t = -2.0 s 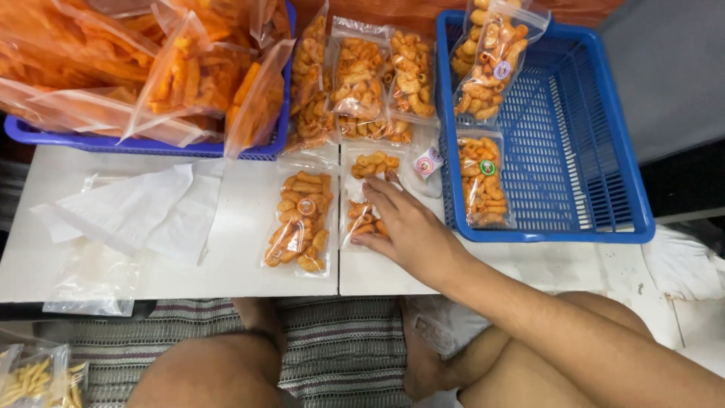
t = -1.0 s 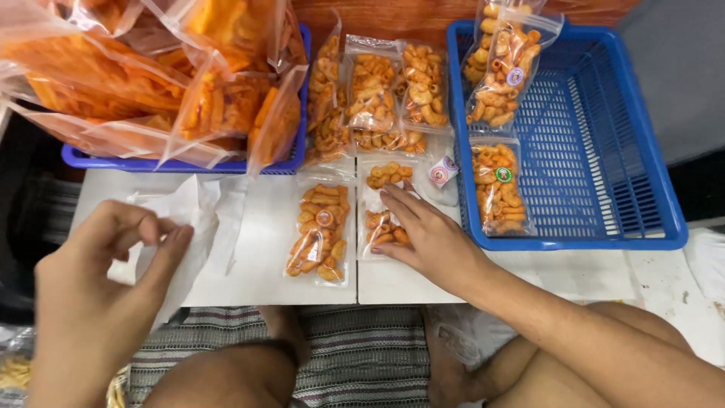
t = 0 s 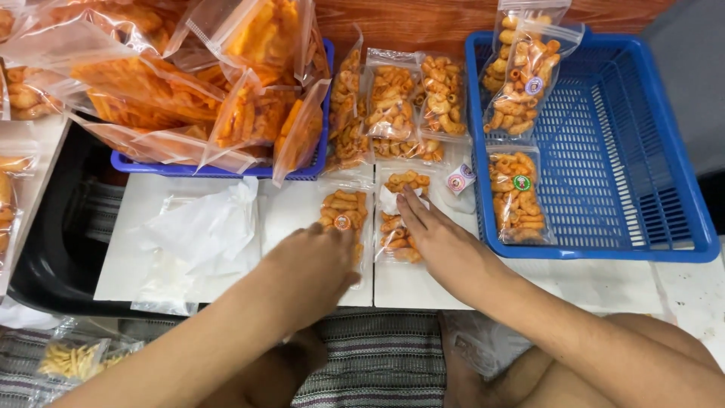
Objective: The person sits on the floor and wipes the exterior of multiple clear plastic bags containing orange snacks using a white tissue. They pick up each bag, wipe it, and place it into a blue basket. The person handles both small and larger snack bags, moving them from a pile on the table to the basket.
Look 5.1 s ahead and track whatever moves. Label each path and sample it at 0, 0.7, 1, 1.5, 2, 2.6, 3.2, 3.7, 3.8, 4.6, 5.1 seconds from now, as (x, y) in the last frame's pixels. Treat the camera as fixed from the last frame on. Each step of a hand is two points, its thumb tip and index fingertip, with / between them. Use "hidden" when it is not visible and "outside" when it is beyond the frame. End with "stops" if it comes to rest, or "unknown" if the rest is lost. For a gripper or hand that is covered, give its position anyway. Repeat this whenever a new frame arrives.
crumpled white tissue: (391, 201) (412, 206) (401, 233) (412, 219) (454, 160) (406, 182) (510, 159) (583, 173) (571, 180) (558, 175) (565, 170)
small snack bag with pink sticker: (402, 215) (409, 226) (414, 217) (414, 229) (404, 169) (407, 146) (480, 120) (541, 168) (540, 172) (533, 184) (542, 176)
left hand: (356, 281)/(343, 245) (405, 291)/(404, 189) (404, 288)/(406, 185) (397, 283)/(410, 192) (400, 192)/(413, 144) (373, 152)/(382, 138) (457, 180)/(439, 129) (524, 220)/(500, 180) (520, 227)/(494, 190) (509, 227)/(498, 140) (508, 209)/(516, 126)
right hand: (423, 236)/(399, 203) (422, 225)/(405, 211) (440, 261)/(415, 255) (430, 230)/(422, 227) (469, 179)/(473, 173) (403, 199)/(408, 190) (479, 163)/(502, 151) (564, 178)/(576, 174) (548, 177)/(566, 180) (505, 212)/(538, 178) (518, 218)/(542, 166)

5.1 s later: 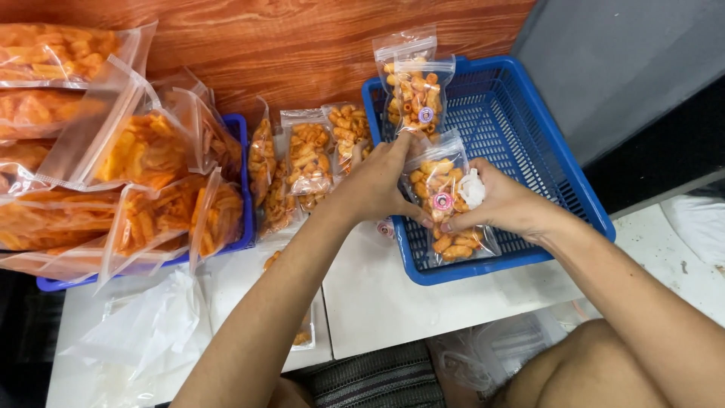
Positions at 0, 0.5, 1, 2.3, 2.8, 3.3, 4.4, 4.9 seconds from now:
crumpled white tissue: (471, 188) (479, 185) (472, 157) (471, 153) (480, 147) (465, 150) (463, 140) (369, 232)
small snack bag with pink sticker: (446, 202) (446, 192) (451, 150) (437, 147) (452, 137) (435, 145) (412, 126) (404, 128)
small snack bag with orange sticker: (289, 295) (289, 295) (289, 295) (289, 295) (289, 295) (289, 295) (289, 295) (263, 273)
small snack bag with purple sticker: (420, 102) (420, 102) (420, 102) (427, 84) (445, 78) (477, 92) stops
left hand: (431, 236)/(419, 158) (449, 192)/(420, 141) (446, 158)/(450, 113) (402, 121)/(405, 71) (402, 109)/(398, 102) (418, 82)/(435, 46) (422, 148)/(394, 78) (337, 262)/(324, 223)
right hand: (441, 242)/(454, 186) (438, 233)/(461, 173) (416, 194)/(445, 128) (430, 180)/(450, 120) (432, 177)/(449, 121) (432, 167)/(443, 144) (447, 150)/(450, 132) (387, 236)/(344, 205)

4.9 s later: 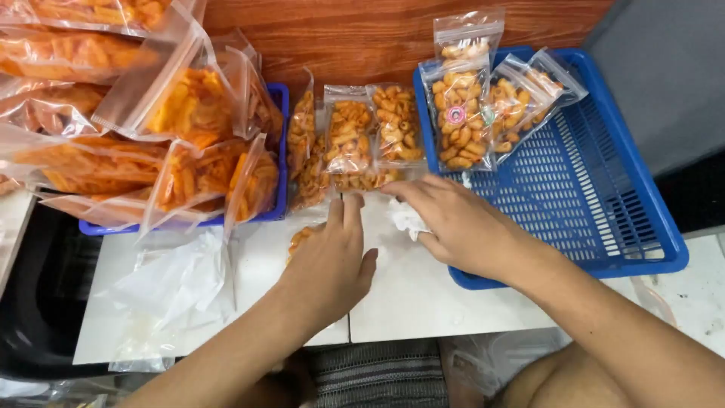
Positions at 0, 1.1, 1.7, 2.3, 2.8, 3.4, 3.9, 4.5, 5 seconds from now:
crumpled white tissue: (408, 218) (323, 271) (350, 246) (331, 254) (331, 285) (361, 240) (335, 308) (371, 251) (349, 286)
small snack bag with orange sticker: (304, 246) (299, 296) (302, 289) (302, 293) (302, 283) (308, 280) (321, 271) stops
left hand: (369, 244)/(360, 202) (354, 306)/(325, 234) (353, 311)/(327, 237) (357, 334)/(325, 239) (354, 336)/(326, 238) (355, 330)/(325, 237) stops
right hand: (426, 225)/(385, 186) (341, 297)/(323, 277) (367, 267)/(356, 256) (344, 269)/(334, 259) (352, 303)/(335, 289) (376, 277)/(353, 244) (379, 315)/(331, 297) (383, 279)/(374, 265) (360, 314)/(347, 299)

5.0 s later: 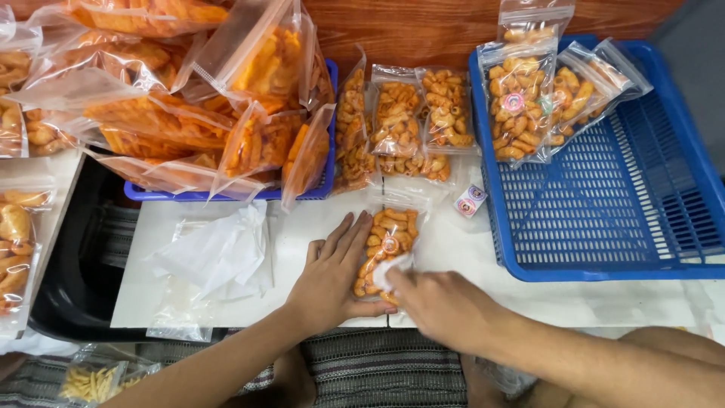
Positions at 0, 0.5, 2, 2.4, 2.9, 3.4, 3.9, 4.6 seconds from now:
crumpled white tissue: (392, 271) (373, 267) (398, 204) (406, 216) (382, 231) (403, 216) (417, 229) (400, 221)
small snack bag with orange sticker: (386, 252) (392, 245) (386, 247) (387, 249) (377, 256) (387, 256) (394, 247) (375, 219)
left hand: (394, 312)/(370, 220) (391, 309)/(375, 222) (391, 293)/(374, 221) (389, 290)/(375, 222) (388, 290)/(374, 224) (403, 305)/(379, 228) (401, 292)/(369, 224) (380, 260)/(383, 201)
right hand: (403, 299)/(389, 284) (389, 281)/(375, 268) (408, 241)/(397, 229) (414, 240)/(403, 225) (399, 260)/(384, 245) (414, 241)/(403, 227) (425, 249)/(420, 240) (406, 249)/(397, 233)

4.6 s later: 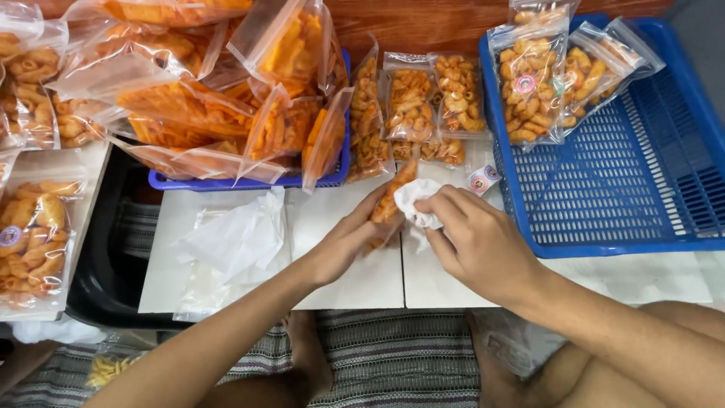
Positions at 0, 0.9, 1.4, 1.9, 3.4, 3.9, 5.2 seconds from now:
crumpled white tissue: (417, 202) (389, 211) (397, 229) (388, 200) (578, 186) (594, 161) (531, 145)
small snack bag with orange sticker: (392, 202) (401, 219) (391, 198) (397, 199) (586, 77) (601, 81) (566, 94)
left hand: (400, 239)/(398, 185) (376, 236)/(413, 227) (359, 223)/(403, 212) (363, 217)/(412, 207) (590, 129)/(511, 29) (605, 131)/(566, 9) (532, 165)/(515, 137)
right hand: (423, 229)/(415, 214) (393, 238)/(393, 221) (414, 248)/(398, 234) (408, 228)/(394, 211) (573, 183)/(572, 178) (594, 152)/(592, 140) (534, 148)/(530, 136)

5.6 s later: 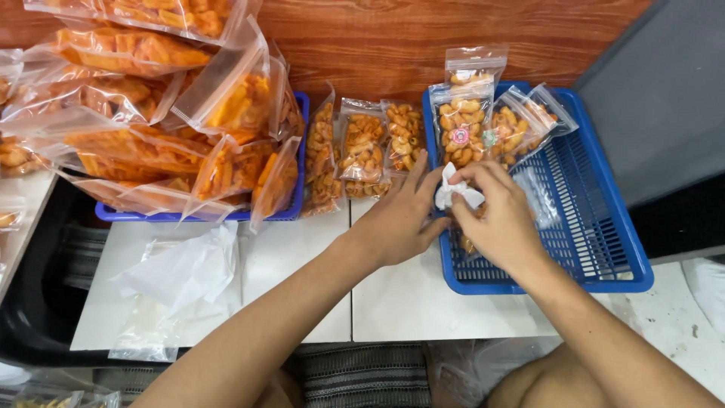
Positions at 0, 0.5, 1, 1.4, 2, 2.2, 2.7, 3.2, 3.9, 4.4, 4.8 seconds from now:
crumpled white tissue: (455, 190) (378, 239) (336, 264) (324, 268) (263, 284) (195, 286) stops
bunch of large bags of orange snack sticks: (249, 143) (249, 143) (249, 143) (249, 143) (249, 143) (249, 143) (249, 147) (263, 164) (267, 157) (257, 159) (273, 161)
left hand: (449, 221)/(444, 169) (402, 242)/(399, 222) (341, 275)/(356, 238) (301, 244)/(310, 231) (227, 243)/(234, 242) (220, 252)/(210, 257) (230, 234)/(208, 180) (245, 262)/(223, 204) (278, 221)/(214, 132) (271, 209)/(231, 132) (259, 197)/(271, 148)
right hand: (454, 196)/(451, 180) (413, 246)/(393, 225) (378, 268)/(373, 261) (366, 281)/(367, 258) (321, 279)/(320, 256) (280, 267)/(293, 215) (221, 229)/(290, 154) (211, 245)/(272, 167) (273, 258)/(315, 149) (286, 203)/(300, 95) (302, 213)/(336, 117)

